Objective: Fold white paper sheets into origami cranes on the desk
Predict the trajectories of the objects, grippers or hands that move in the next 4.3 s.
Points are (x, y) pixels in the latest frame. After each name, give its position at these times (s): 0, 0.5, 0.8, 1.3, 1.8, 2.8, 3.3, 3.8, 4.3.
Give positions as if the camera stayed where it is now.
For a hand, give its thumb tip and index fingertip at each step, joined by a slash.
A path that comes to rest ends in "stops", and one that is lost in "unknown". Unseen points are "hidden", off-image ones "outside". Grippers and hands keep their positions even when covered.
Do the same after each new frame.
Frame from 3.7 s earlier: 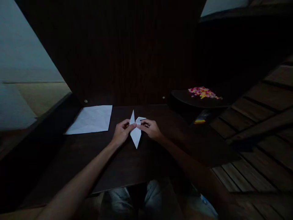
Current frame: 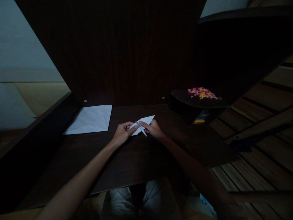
right hand: (139, 123)/(142, 127) (139, 123)/(143, 128) (141, 122)/(143, 127) (142, 119)/(144, 124) (143, 119)/(144, 122) stops

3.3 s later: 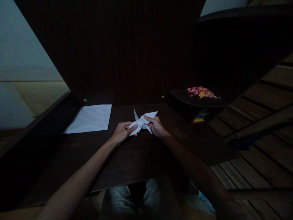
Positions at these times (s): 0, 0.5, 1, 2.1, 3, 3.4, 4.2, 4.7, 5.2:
right hand: (144, 117)/(145, 119) (144, 117)/(145, 119) (144, 116)/(146, 119) (140, 123)/(142, 124) (140, 121)/(141, 123) (140, 121)/(142, 124) (140, 120)/(142, 122) (141, 119)/(142, 121) (146, 114)/(146, 119)

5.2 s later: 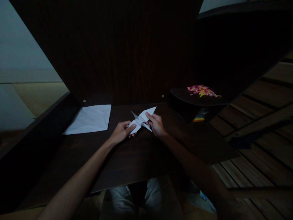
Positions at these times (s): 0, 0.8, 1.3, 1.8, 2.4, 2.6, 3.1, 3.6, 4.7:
white origami crane: (141, 121) (142, 122) (140, 125) (139, 126) (136, 122) (136, 122) (136, 123) (134, 123) (155, 105)
left hand: (138, 125)/(137, 129) (140, 131)/(137, 133) (136, 124)/(134, 118) (136, 124)/(134, 124) (133, 121)/(130, 121) (133, 121)/(130, 121) (132, 122)/(129, 123) (130, 121)/(130, 122) (123, 119)/(125, 116)
right hand: (146, 113)/(146, 118) (146, 114)/(147, 119) (144, 115)/(144, 120) (143, 115)/(145, 122) (141, 121)/(143, 121) (141, 120)/(142, 121) (141, 120)/(142, 121) (140, 121)/(141, 121) (159, 107)/(159, 108)

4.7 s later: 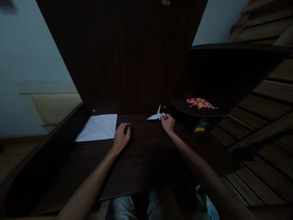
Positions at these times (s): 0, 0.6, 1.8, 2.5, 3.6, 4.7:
white paper sheet: (98, 127) (98, 127) (98, 127) (97, 127) (148, 123) (139, 126)
left hand: (129, 128)/(131, 125) (127, 128)/(129, 125) (116, 128)/(111, 129) (114, 126)/(111, 127) (124, 130)/(122, 126) (130, 126)/(129, 122)
right hand: (162, 117)/(161, 118) (165, 116)/(165, 115) (151, 128)/(154, 133) (149, 127)/(153, 133) (149, 127)/(150, 125) (150, 127)/(149, 124)

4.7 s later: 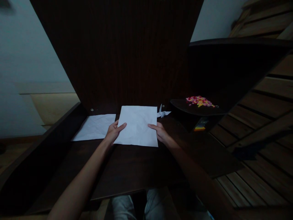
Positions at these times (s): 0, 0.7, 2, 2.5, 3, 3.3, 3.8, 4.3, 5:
white paper sheet: (137, 125) (136, 125) (134, 130) (140, 130) (143, 139) (143, 150) (145, 145) (139, 130) (133, 132)
left hand: (128, 125)/(127, 121) (125, 123)/(125, 124) (119, 121)/(117, 118) (115, 126)/(117, 127) (126, 141)/(132, 129) (137, 142)/(138, 141) (138, 149)/(139, 147) (135, 135)/(133, 132) (129, 129)/(131, 126)
right hand: (148, 126)/(147, 123) (147, 127)/(147, 121) (149, 130)/(148, 128) (159, 122)/(159, 121) (154, 121)/(159, 114) (146, 125)/(150, 118) (145, 125)/(146, 128) (145, 130)/(144, 126) (148, 126)/(146, 125)

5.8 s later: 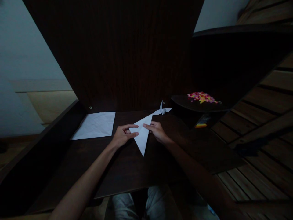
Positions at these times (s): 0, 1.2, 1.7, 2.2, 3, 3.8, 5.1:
white paper sheet: (141, 133) (136, 122) (140, 126) (144, 131) (140, 128) (142, 126) (144, 128)
left hand: (140, 134)/(138, 128) (131, 124)/(130, 119) (133, 128)/(134, 121) (133, 128)/(135, 127) (142, 134)/(142, 132) (142, 133)/(135, 124) (144, 143)/(141, 119)
right hand: (144, 125)/(143, 124) (141, 131)/(141, 128) (144, 127)/(143, 123) (146, 125)/(144, 126) (143, 126)/(143, 126) (152, 117)/(147, 127) (158, 115)/(149, 116)

